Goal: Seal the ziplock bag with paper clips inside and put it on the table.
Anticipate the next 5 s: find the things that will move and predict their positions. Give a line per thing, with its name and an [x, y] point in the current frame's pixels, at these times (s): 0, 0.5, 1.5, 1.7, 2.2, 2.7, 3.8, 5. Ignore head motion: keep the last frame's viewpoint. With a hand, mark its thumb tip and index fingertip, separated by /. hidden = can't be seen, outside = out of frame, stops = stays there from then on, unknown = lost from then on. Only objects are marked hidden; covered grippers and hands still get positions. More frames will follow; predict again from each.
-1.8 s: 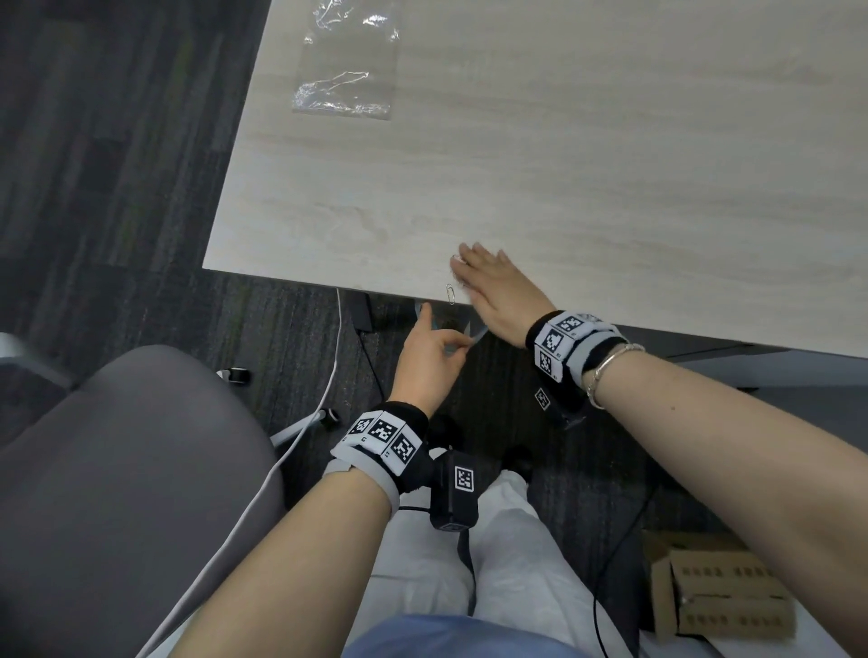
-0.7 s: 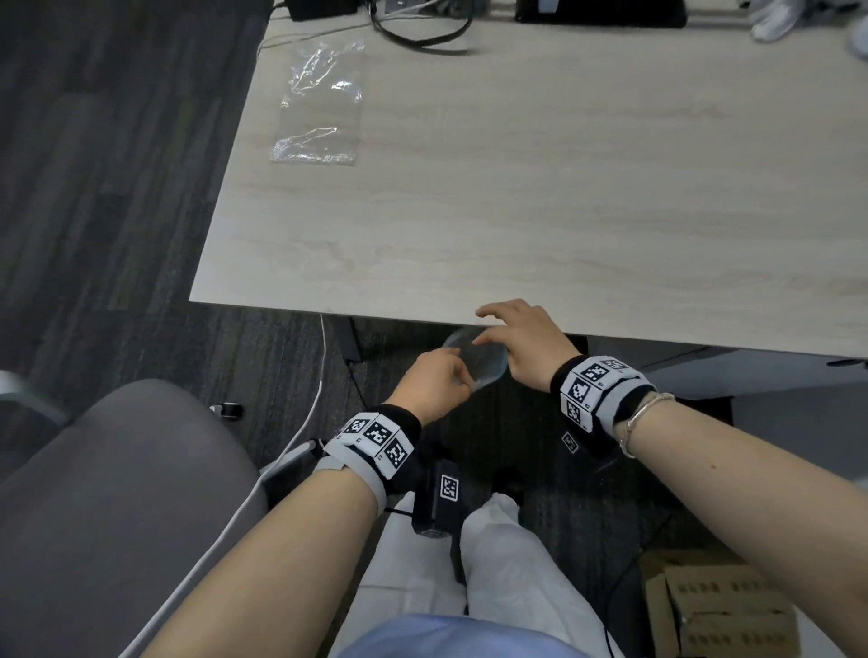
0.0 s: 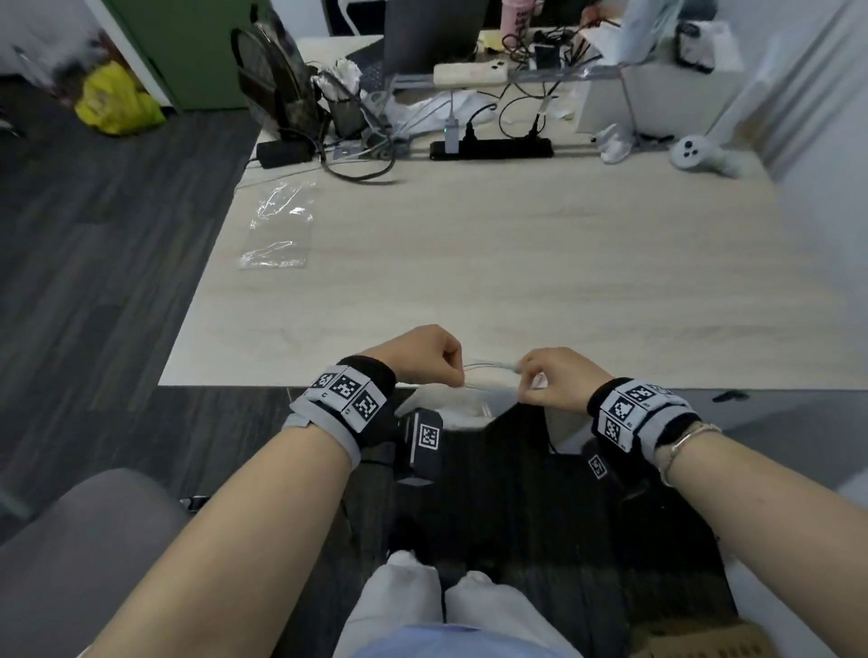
ziplock bag of paper clips: [472, 397] [500, 322] [466, 225] [467, 221] [473, 220] [482, 214] [477, 216] [471, 212]
left hand: [456, 380]/[457, 382] [459, 267]/[463, 271] [443, 202]/[441, 192] [473, 187]/[468, 187] [482, 185]/[476, 187] [491, 184]/[487, 181] [478, 185]/[472, 189] [442, 175]/[440, 178]
right hand: [520, 397]/[523, 396] [562, 302]/[567, 303] [512, 198]/[510, 177] [507, 190]/[506, 170] [492, 185]/[495, 189] [505, 181]/[509, 185] [484, 183]/[488, 186] [499, 182]/[504, 188]

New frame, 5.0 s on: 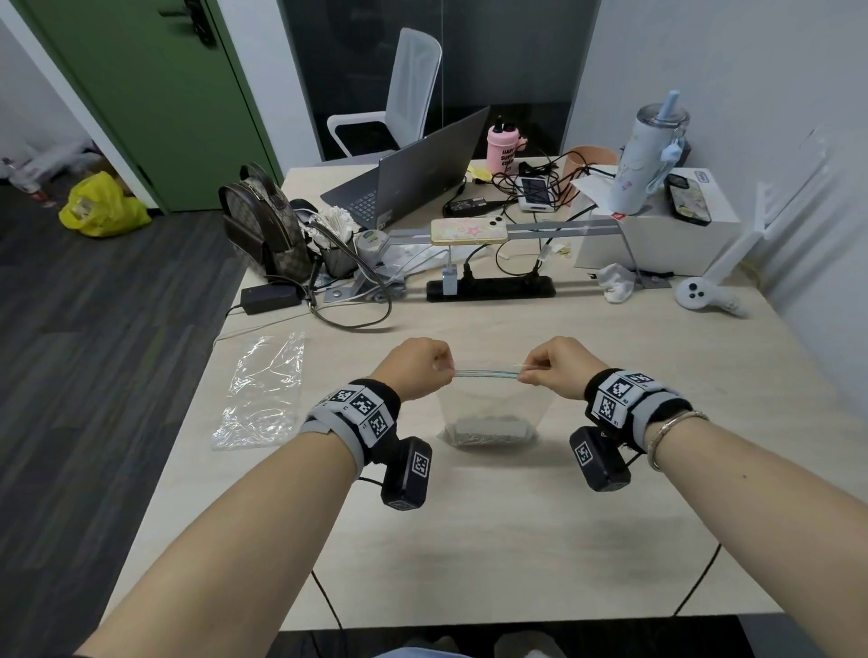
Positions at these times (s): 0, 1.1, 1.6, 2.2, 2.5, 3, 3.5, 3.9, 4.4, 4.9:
ziplock bag of paper clips: [488, 410] [496, 361] [497, 416] [490, 411] [487, 408] [493, 388] [500, 393] stops
left hand: [453, 370]/[450, 369] [449, 319]/[450, 323] [450, 408]/[450, 399] [426, 399]/[450, 392] [449, 425]/[456, 401] [462, 393]/[456, 385] [471, 387]/[452, 374] [466, 410]/[457, 396] [463, 392]/[464, 397] [311, 409]/[318, 402]
right hand: [518, 376]/[523, 380] [552, 328]/[548, 337] [548, 402]/[553, 396] [546, 403]/[521, 397] [518, 421]/[516, 396] [527, 392]/[522, 385] [531, 398]/[535, 383] [535, 401]/[540, 385] [515, 362]/[507, 363] [404, 379]/[394, 386]

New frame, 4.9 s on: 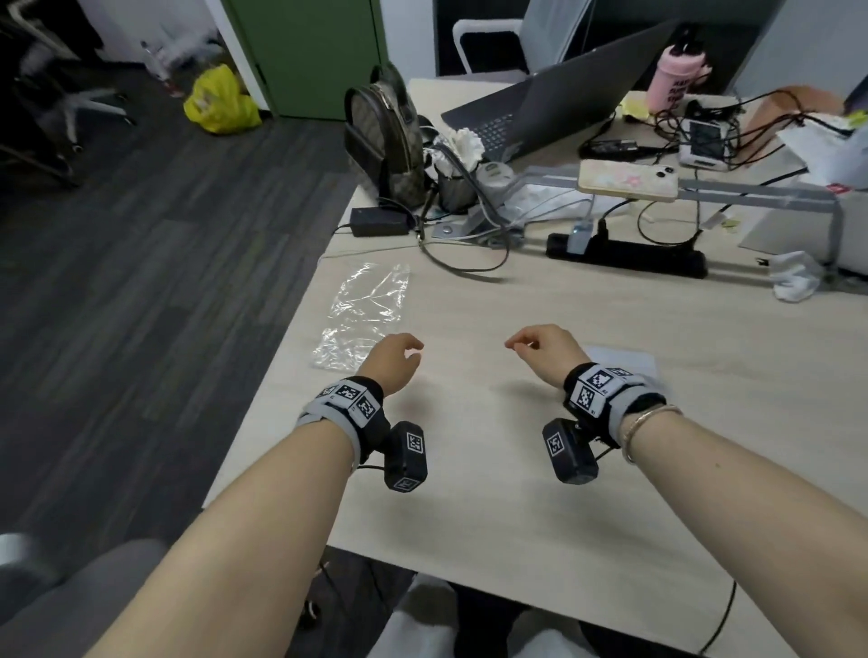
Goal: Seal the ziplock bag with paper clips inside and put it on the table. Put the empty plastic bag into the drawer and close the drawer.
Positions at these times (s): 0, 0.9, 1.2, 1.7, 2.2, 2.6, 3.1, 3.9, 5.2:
empty clear plastic bag: [362, 315] [413, 335] [442, 358] [451, 363] [477, 317] [528, 338] [606, 407] outside outside
left hand: [415, 352]/[421, 346] [388, 370]/[392, 352] [402, 358]/[397, 344] [413, 348]/[421, 344] [426, 313]/[440, 272] [486, 325]/[501, 308] [578, 415]/[585, 375] outside outside
right hand: [521, 343]/[506, 348] [469, 361]/[464, 351] [463, 378]/[462, 364] [483, 374]/[481, 343] [514, 338]/[510, 302] [550, 373]/[556, 328] [658, 434]/[649, 406] outside outside

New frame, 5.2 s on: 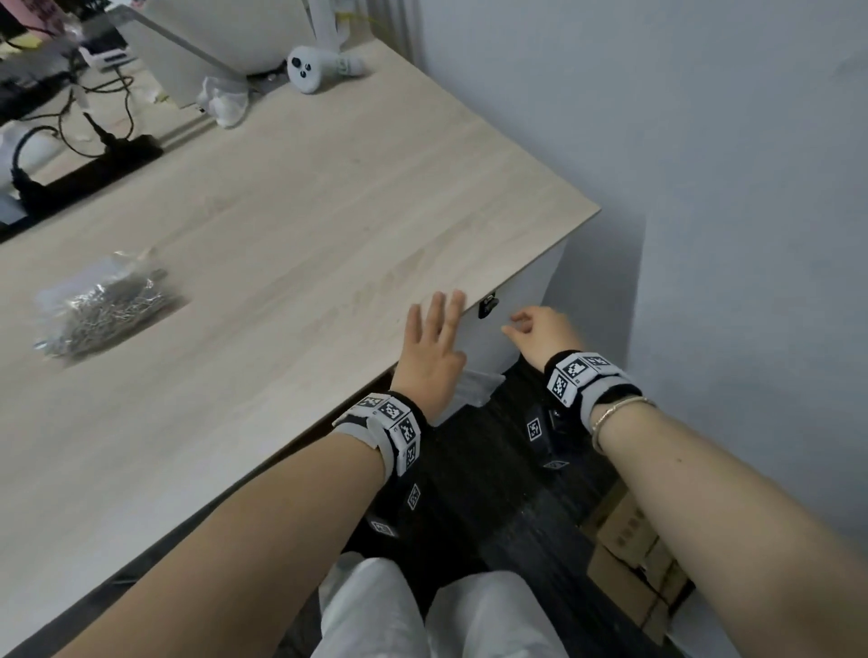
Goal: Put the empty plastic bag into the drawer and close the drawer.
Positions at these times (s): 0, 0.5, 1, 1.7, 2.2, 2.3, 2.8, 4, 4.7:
empty clear plastic bag: [475, 387] [477, 387] [485, 408] [530, 449] [535, 379] [534, 384] [540, 403] hidden hidden
white desk drawer: [499, 304] [502, 299] [536, 315] [616, 385] [616, 385] [616, 385] [616, 385] [483, 295] [468, 285]
left hand: [450, 372]/[447, 372] [450, 372]/[451, 373] [461, 398]/[455, 408] [516, 407]/[502, 419] [501, 358]/[507, 336] [503, 369]/[511, 351] [500, 444]/[535, 440] [469, 335]/[448, 286] [438, 382]/[444, 288]
right hand: [504, 326]/[511, 319] [487, 303]/[495, 309] [525, 344]/[544, 331] [605, 403]/[564, 386] [636, 438]/[617, 388] [634, 443]/[618, 392] [630, 472]/[639, 409] [500, 382]/[509, 321] [481, 353]/[477, 303]

